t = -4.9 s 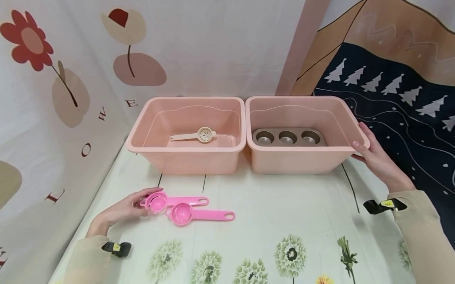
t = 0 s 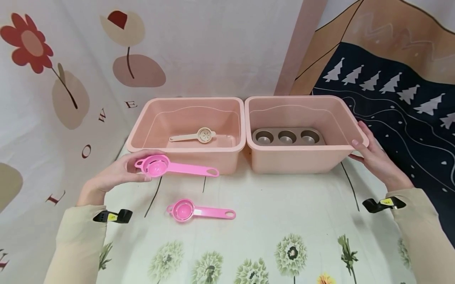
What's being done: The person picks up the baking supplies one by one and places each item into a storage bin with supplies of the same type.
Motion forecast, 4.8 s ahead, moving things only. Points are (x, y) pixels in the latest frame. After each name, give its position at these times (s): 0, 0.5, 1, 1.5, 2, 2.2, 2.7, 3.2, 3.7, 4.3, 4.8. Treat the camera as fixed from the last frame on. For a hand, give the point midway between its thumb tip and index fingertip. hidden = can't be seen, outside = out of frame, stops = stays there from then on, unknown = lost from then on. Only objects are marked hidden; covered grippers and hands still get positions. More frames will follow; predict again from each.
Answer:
pink plastic egg separator: (176, 167) (178, 161) (180, 151) (180, 142) (180, 137) (180, 133) (181, 125) (184, 125) (183, 130) (194, 141) (194, 141)
left hand: (150, 166) (150, 159) (152, 151) (150, 143) (151, 138) (152, 135) (153, 128) (158, 128) stops

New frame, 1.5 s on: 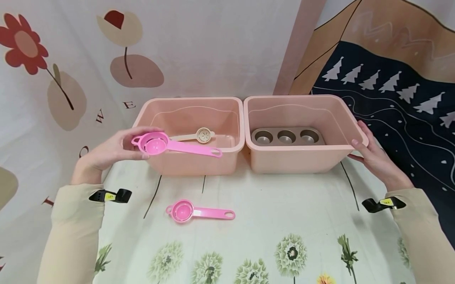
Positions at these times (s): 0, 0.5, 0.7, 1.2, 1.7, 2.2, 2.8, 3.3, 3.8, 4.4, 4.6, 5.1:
pink plastic egg separator: (176, 146) (177, 141) (177, 137) (179, 128) (181, 128) (181, 133) (193, 144) stops
left hand: (148, 144) (149, 139) (150, 137) (151, 130) (156, 130) (156, 131) (159, 134) (157, 133) (147, 131) (143, 140) (145, 145) (146, 159)

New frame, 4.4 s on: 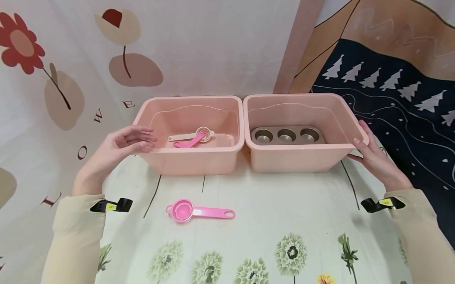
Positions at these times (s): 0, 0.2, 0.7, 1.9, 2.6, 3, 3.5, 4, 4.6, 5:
left hand: (142, 140) (144, 144) (145, 158) (147, 167) (154, 172) (160, 177) (169, 184) (173, 192) (174, 201) (176, 206)

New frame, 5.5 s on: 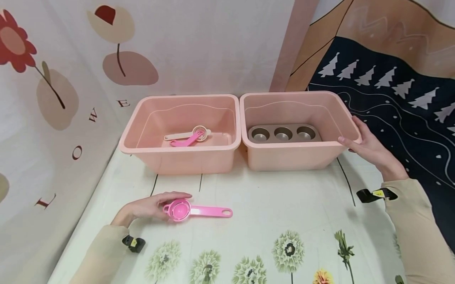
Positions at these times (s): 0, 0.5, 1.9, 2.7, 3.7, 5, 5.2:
pink plastic egg separator: (198, 211) (198, 209) (192, 194) (190, 184) (185, 173) (180, 156) (179, 151)
left hand: (175, 209) (176, 211) (170, 197) (165, 187) (161, 175) (153, 160) (153, 157)

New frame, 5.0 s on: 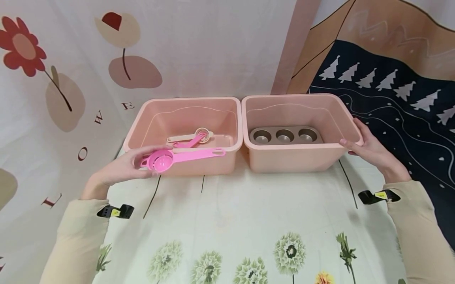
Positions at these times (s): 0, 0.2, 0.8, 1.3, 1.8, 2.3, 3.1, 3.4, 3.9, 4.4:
pink plastic egg separator: (183, 157) (182, 152) (181, 139) (182, 128) (185, 128) (187, 131) (180, 144) hidden hidden hidden
left hand: (156, 161) (156, 158) (156, 145) (157, 136) (161, 133) (164, 133) (173, 140) (167, 134) (147, 133) (118, 139)

